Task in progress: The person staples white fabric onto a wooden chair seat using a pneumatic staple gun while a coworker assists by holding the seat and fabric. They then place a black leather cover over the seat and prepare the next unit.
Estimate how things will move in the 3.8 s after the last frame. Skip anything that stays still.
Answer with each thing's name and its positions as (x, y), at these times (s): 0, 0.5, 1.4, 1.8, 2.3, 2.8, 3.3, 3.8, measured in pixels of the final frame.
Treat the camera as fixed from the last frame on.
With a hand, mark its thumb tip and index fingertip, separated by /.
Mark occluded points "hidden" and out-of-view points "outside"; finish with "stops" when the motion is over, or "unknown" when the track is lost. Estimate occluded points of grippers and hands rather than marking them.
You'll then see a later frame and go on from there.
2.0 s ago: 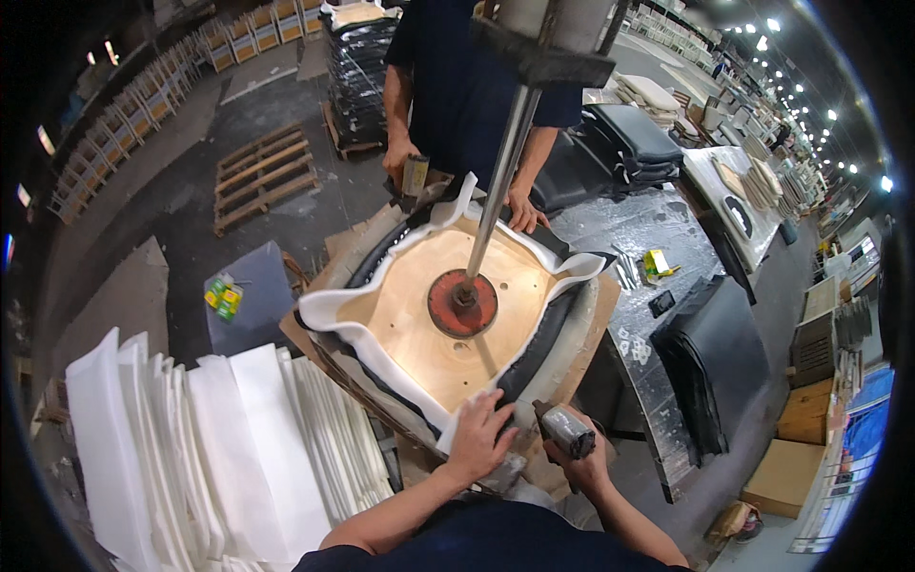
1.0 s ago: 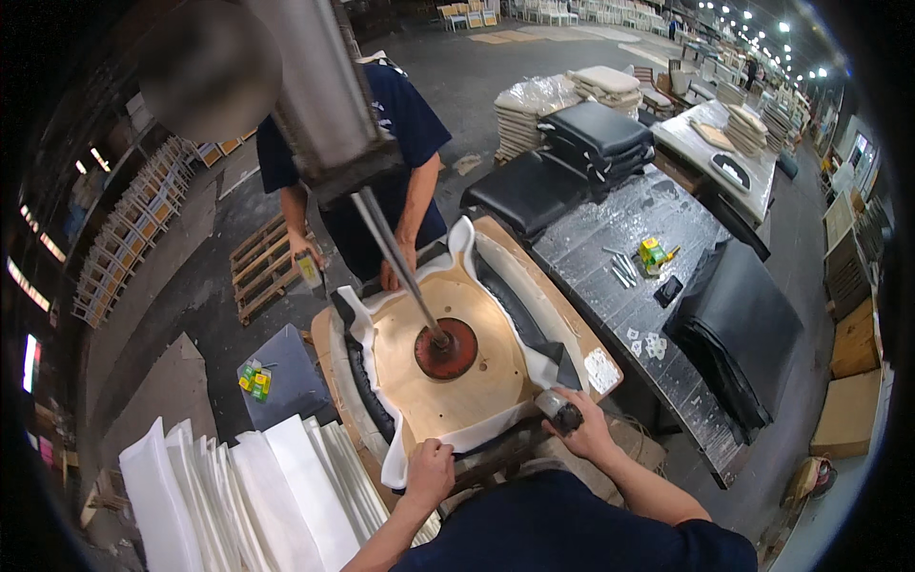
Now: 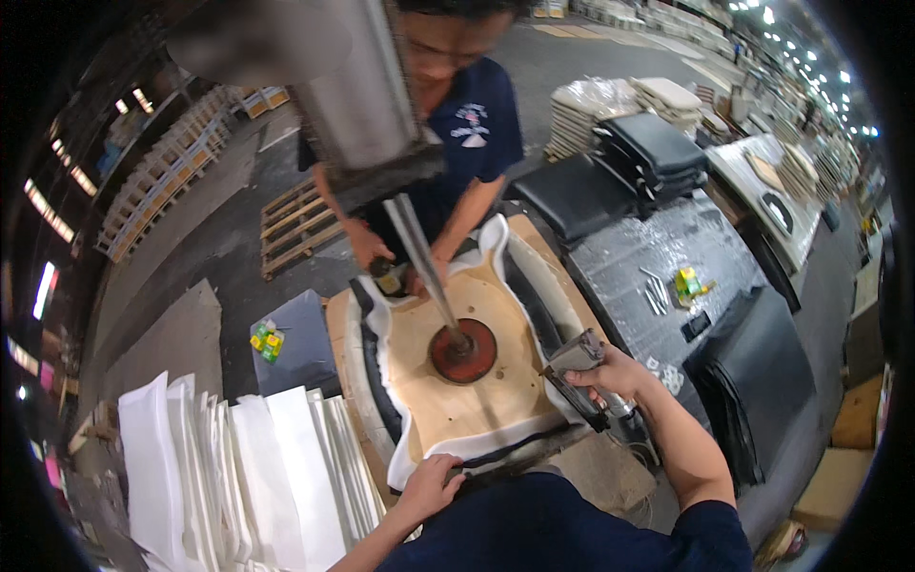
gray pneumatic staple gun: (579, 372) (535, 360) stops
left hand: (465, 475)/(461, 458) (462, 493)/(466, 489) (453, 465)/(465, 467) (463, 450)/(487, 468) (459, 457)/(482, 484) (471, 453)/(506, 473) (477, 447)/(501, 467) (495, 441)/(523, 456)
right hand: (566, 381)/(569, 373) (524, 357)/(540, 357) (484, 460)/(484, 453) (488, 458)/(496, 453) (500, 464)/(499, 457) (528, 444)/(526, 440) (527, 450)/(521, 444) (553, 437)/(548, 430)

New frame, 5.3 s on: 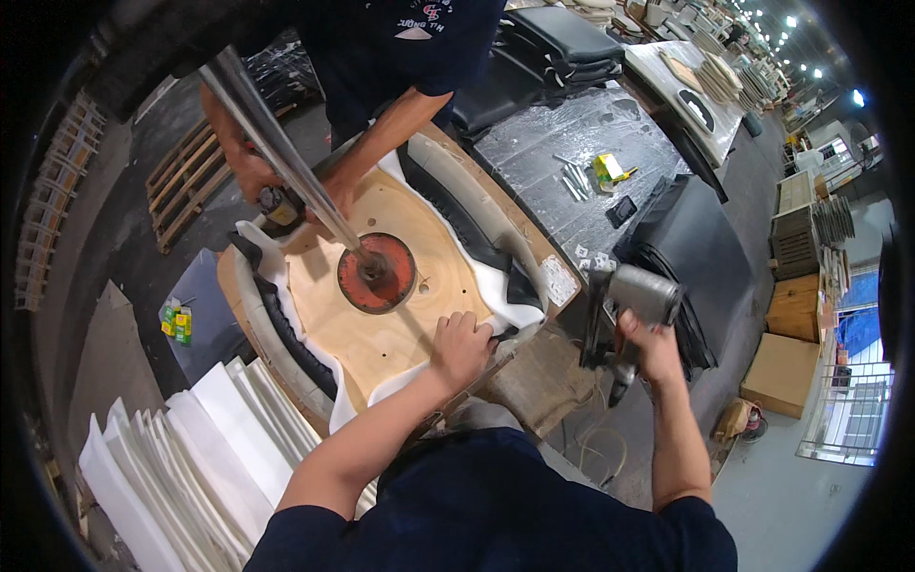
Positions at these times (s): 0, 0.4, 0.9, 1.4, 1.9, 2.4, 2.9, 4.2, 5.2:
gray pneumatic staple gun: (629, 303) (578, 362) (528, 361) (505, 335) (500, 330) (502, 330) (496, 327) (451, 382) (511, 357)
left hand: (492, 342)/(487, 336) (502, 337)/(496, 324) (477, 350)/(470, 342) (480, 337)/(473, 337) (479, 345)/(470, 337) (475, 336)/(471, 336) (429, 388)/(420, 374) (422, 374)/(415, 380) (467, 349)/(455, 330)
right hand: (612, 312)/(614, 310) (558, 374)/(562, 353) (513, 371)/(516, 354) (496, 350)/(499, 344) (487, 347)/(488, 327) (490, 349)/(493, 332) (481, 345)/(487, 326) (437, 400)/(441, 384) (494, 366)/(503, 362)

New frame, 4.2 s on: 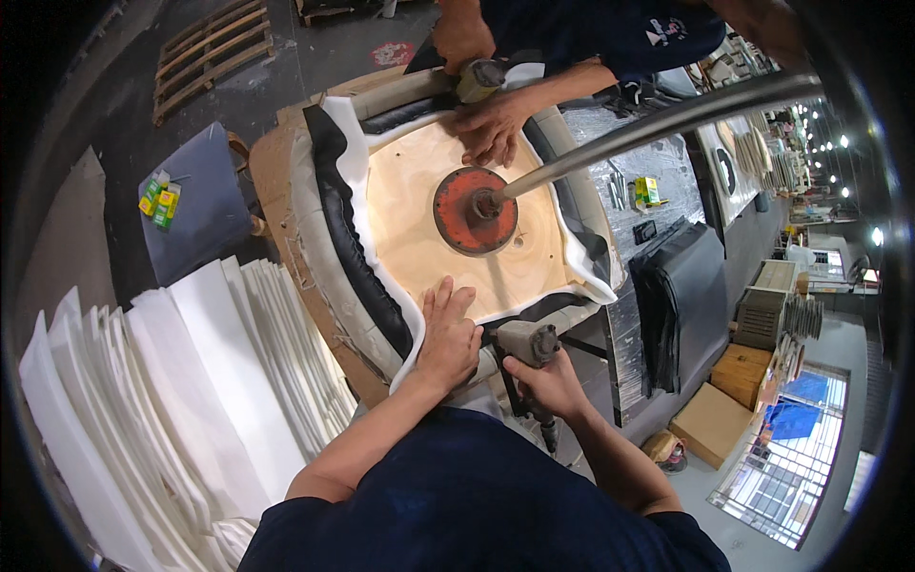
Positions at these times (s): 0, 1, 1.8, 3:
gray pneumatic staple gun: (526, 347) (577, 336) (578, 306) (566, 305)
left hand: (479, 331)/(468, 334) (523, 315)/(521, 294) (535, 306)/(532, 297) (521, 316)/(511, 310)
right hand: (504, 362)/(503, 345) (560, 341)/(561, 338) (561, 318)/(566, 319) (549, 319)/(555, 304)

